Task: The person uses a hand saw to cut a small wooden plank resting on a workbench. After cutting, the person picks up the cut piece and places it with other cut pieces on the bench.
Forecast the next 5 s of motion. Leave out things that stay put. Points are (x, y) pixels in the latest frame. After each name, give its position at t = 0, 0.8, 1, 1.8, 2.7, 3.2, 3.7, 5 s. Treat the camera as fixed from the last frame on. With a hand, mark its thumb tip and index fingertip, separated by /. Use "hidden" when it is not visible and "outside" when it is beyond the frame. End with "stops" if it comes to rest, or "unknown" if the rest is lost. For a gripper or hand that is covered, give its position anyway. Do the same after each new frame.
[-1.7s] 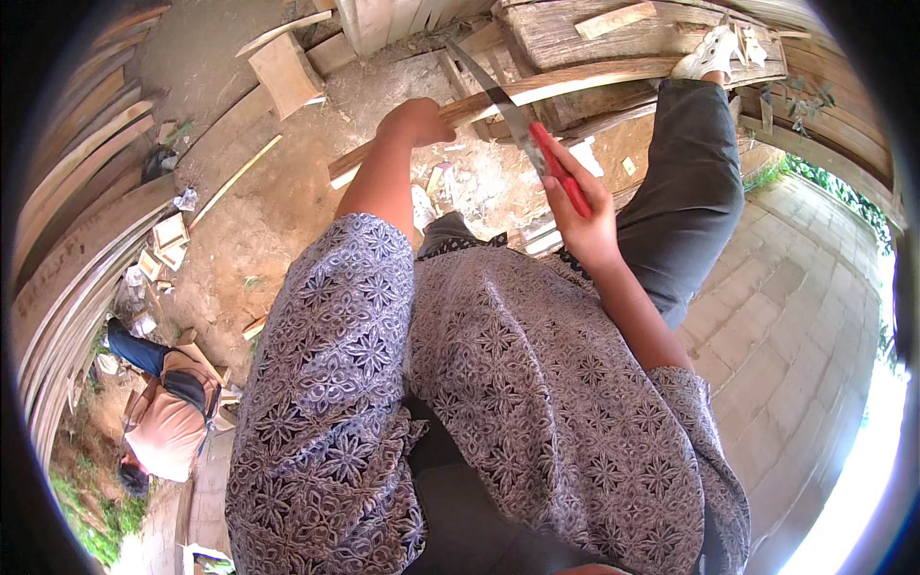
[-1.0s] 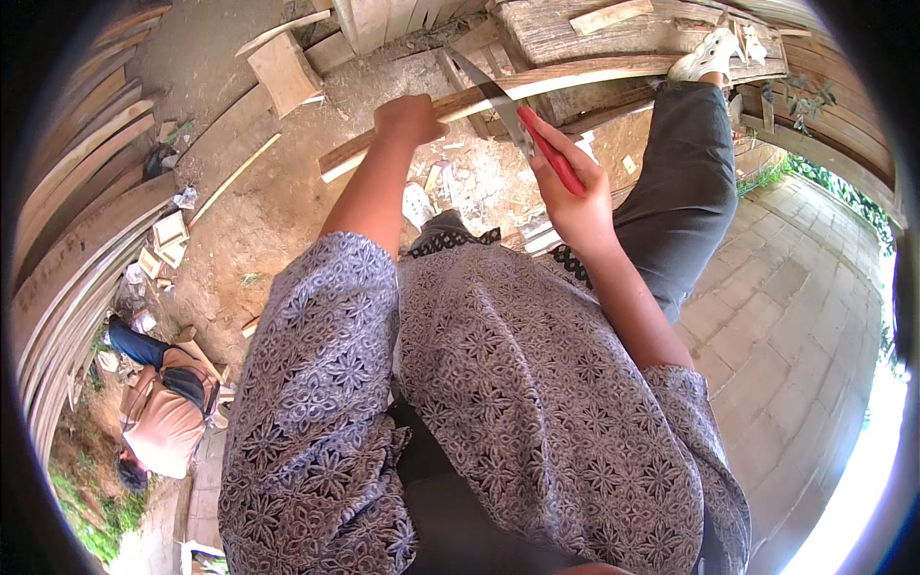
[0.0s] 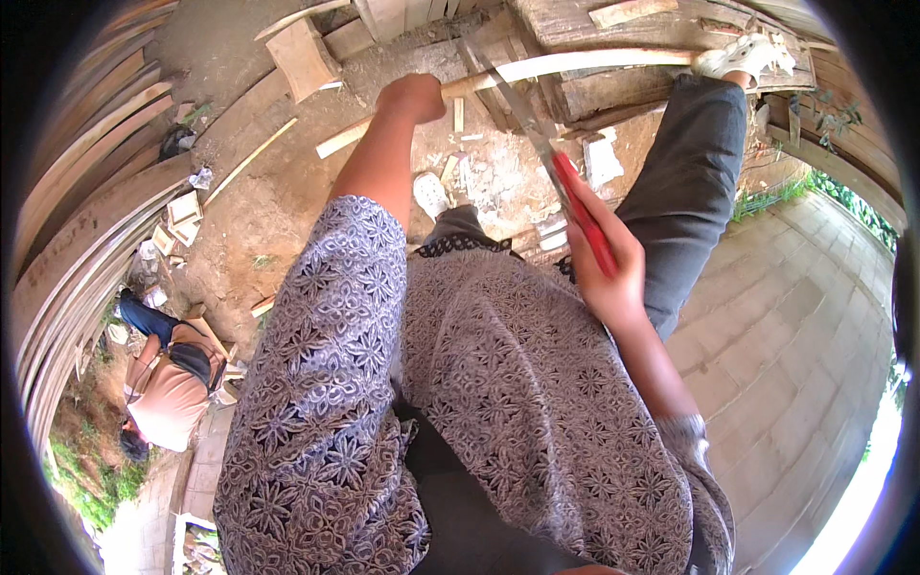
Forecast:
hand saw with red handle: (546, 149) (530, 125) (520, 131) (523, 110) (533, 134) (500, 78) (507, 89) (567, 165)
long narrow wooden plank: (535, 66) (561, 83) (555, 92) (543, 78) (546, 79) (541, 77) (542, 76) (524, 64)
left hand: (435, 106)/(430, 98) (454, 116)/(449, 110) (448, 128)/(447, 121) (455, 127)/(439, 109) (448, 120)/(436, 109) (447, 110)/(435, 106) (443, 116)/(436, 101) (446, 106)/(423, 96)
right hand: (574, 228)/(573, 179) (549, 160)/(553, 122) (537, 174)/(541, 134) (543, 154)/(549, 122) (553, 192)/(567, 153) (513, 111)/(524, 84) (524, 125)/(536, 100) (611, 237)/(617, 190)

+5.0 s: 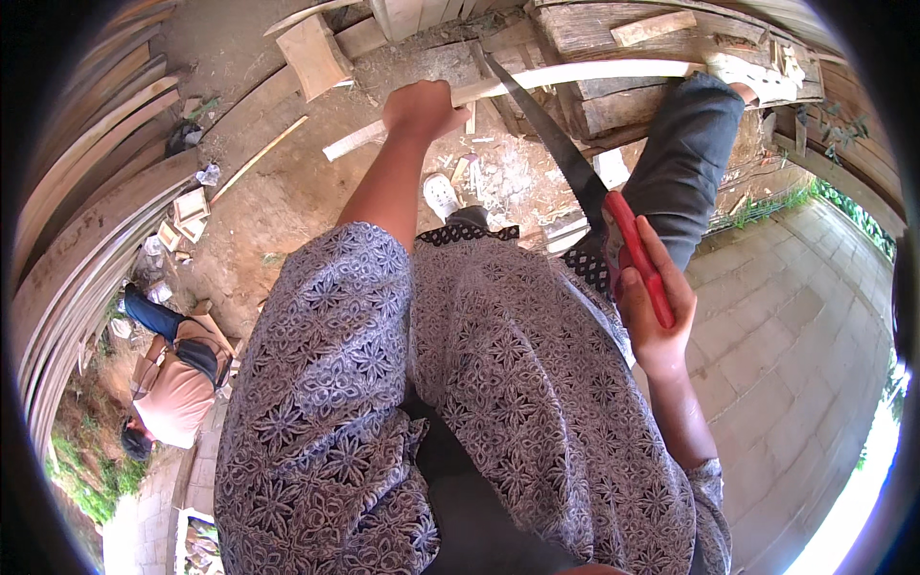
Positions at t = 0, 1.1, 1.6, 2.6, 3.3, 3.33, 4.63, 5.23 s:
hand saw with red handle: (589, 191) (527, 97) (527, 97) (528, 95) (514, 74) (513, 75) (519, 102) (513, 87)
long narrow wooden plank: (543, 76) (554, 73) (542, 74) (555, 74) (546, 74) (551, 73) (582, 83) (564, 77)
left hand: (465, 115)/(441, 103) (445, 105)/(445, 90) (438, 96)/(444, 90) (445, 102)/(444, 93) (440, 91)/(437, 81) (441, 89)/(437, 79) (456, 114)/(451, 97) (454, 115)/(439, 100)
right hand: (627, 262)/(634, 218) (538, 151)/(553, 115) (545, 144)/(554, 110) (541, 140)/(554, 108) (533, 106)/(538, 80) (531, 109)/(538, 82) (536, 130)/(549, 109) (529, 128)/(542, 100)

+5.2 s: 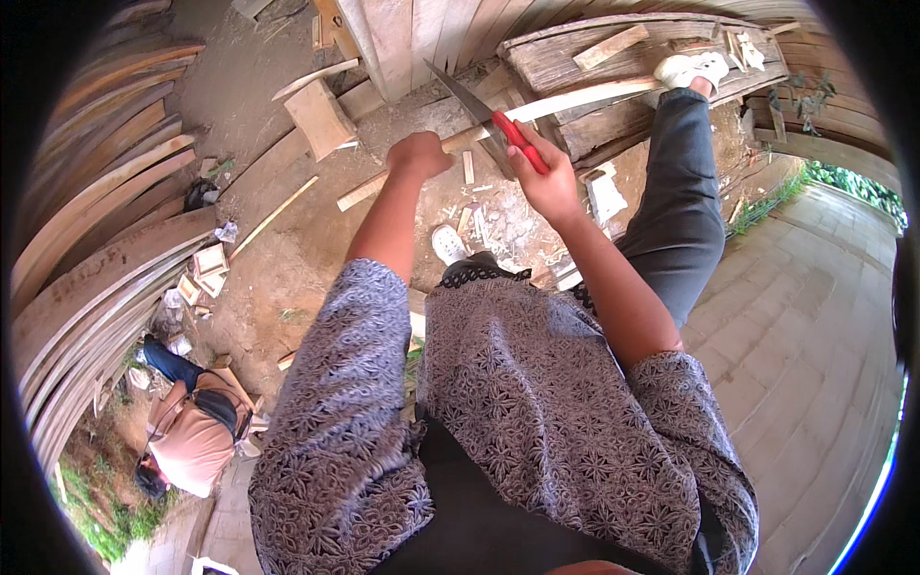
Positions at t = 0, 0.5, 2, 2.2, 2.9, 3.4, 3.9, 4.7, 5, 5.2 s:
hand saw with red handle: (490, 119) (559, 188) (557, 144) (542, 183) (584, 105) (537, 140) (533, 143) (536, 155) (526, 148) (522, 150)
long narrow wooden plank: (538, 109) (524, 120) (550, 111) (542, 121) (535, 128) (548, 140) (548, 145) (550, 142) (540, 134) (537, 131)
left hand: (447, 159)/(432, 149) (446, 164)/(433, 156) (440, 157)/(438, 149) (453, 172)/(442, 163) (406, 169)/(385, 191) (402, 194)/(389, 215) (406, 208)/(397, 226) (410, 201)/(401, 218) (409, 191)/(400, 208) (410, 184)/(401, 202)
right hand: (509, 153)/(517, 128) (592, 234)/(593, 199) (598, 175)/(602, 153) (576, 221)/(581, 194) (637, 139)/(631, 110) (581, 168)/(575, 150) (580, 175)/(575, 156) (573, 189)/(571, 165) (560, 184)/(561, 159) (554, 186)/(555, 163)

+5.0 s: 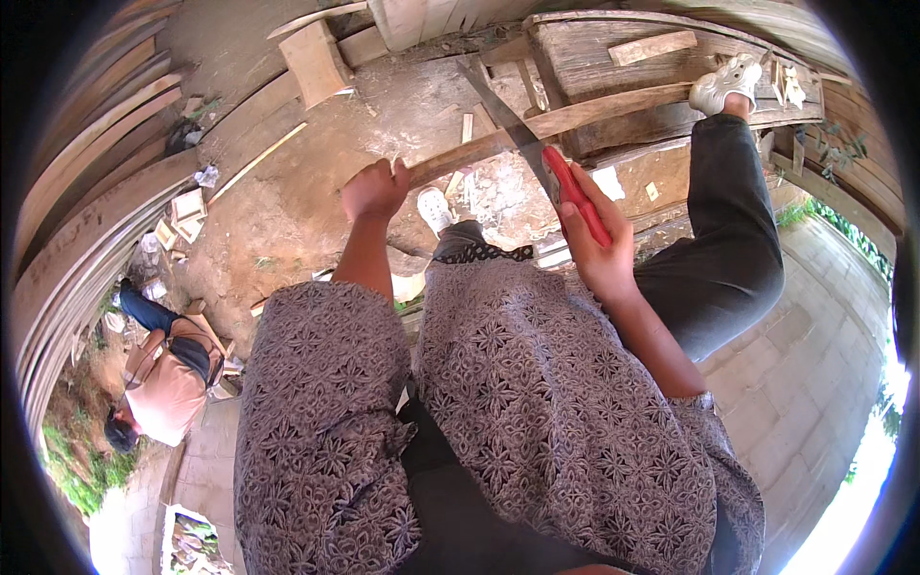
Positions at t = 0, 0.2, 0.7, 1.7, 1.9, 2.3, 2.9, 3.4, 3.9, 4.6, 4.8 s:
hand saw with red handle: (536, 154) (532, 154) (524, 166) (503, 130) (511, 144) (562, 232) (523, 168) (504, 125) (509, 136) (576, 249) (510, 141)
left hand: (400, 162)/(389, 177) (403, 156)/(390, 171) (406, 160)/(394, 175) (409, 166)/(395, 180) (413, 164)/(399, 178) (410, 172)/(397, 186) (416, 171)/(403, 184) stops
right hand: (565, 204)/(573, 172) (558, 204)/(565, 174) (538, 209)/(551, 175) (517, 157)/(528, 134) (529, 184)/(540, 156) (593, 291)/(603, 255) (547, 214)/(558, 180) (522, 152)/(528, 128) (526, 177)/(536, 147) (604, 306)/(618, 268) (537, 177)/(543, 154)

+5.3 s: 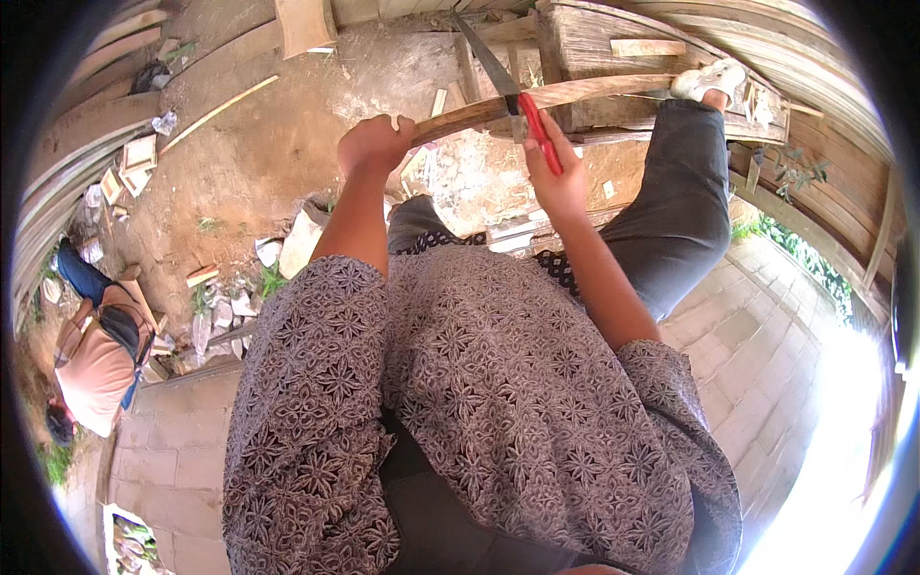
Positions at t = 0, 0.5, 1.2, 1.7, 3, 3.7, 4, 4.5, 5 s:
hand saw with red handle: (513, 96) (585, 200) (523, 106) (517, 102) (501, 60) (517, 81) (508, 106) (542, 165) (484, 148)
long narrow wooden plank: (555, 93) (546, 93) (561, 112) (558, 109) (552, 75) (534, 78) (528, 80) (522, 85) (592, 70)
left hand: (403, 118)/(385, 133) (398, 120)/(382, 134) (438, 152)/(413, 165) (460, 174)/(422, 173) (397, 108)/(382, 87) (386, 116)/(369, 105) (384, 113)/(368, 98) (376, 117)/(364, 107) (353, 153)/(335, 151)
right hand: (530, 139)/(541, 115) (616, 261)/(623, 229) (541, 142)/(548, 117) (538, 133)/(544, 112) (519, 101)/(525, 87) (530, 130)/(541, 105) (520, 162)/(534, 133) (560, 237)/(574, 206) (476, 149)/(481, 127)

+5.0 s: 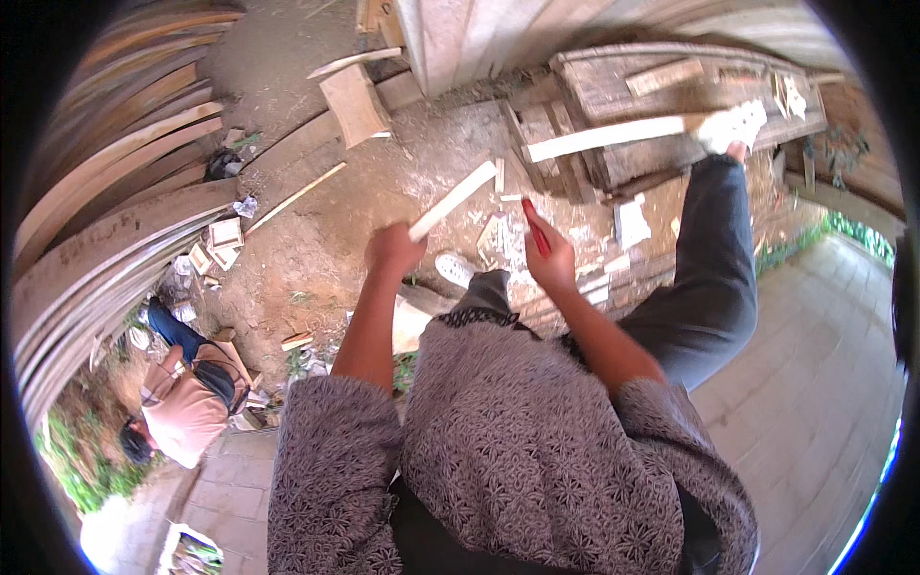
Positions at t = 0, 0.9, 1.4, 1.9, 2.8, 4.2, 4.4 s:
hand saw with red handle: (533, 224) (760, 209) (686, 175) (641, 197) (602, 403) hidden hidden
short pale wooden piece: (443, 208) (323, 259) (406, 363) (454, 104) (589, 123) (701, 116) (641, 86)
left hand: (421, 240)/(406, 238) (339, 273)/(338, 284) (418, 377)/(418, 389) (462, 149)/(435, 150) (558, 140)/(554, 119) (682, 127)/(677, 101) (627, 95)/(615, 69)
right hand: (526, 227)/(528, 204) (781, 302)/(786, 264) (727, 212)/(714, 204) (689, 244)/(674, 246) (621, 421)/(604, 421) (667, 398)/(658, 398) (703, 366)/(694, 367)

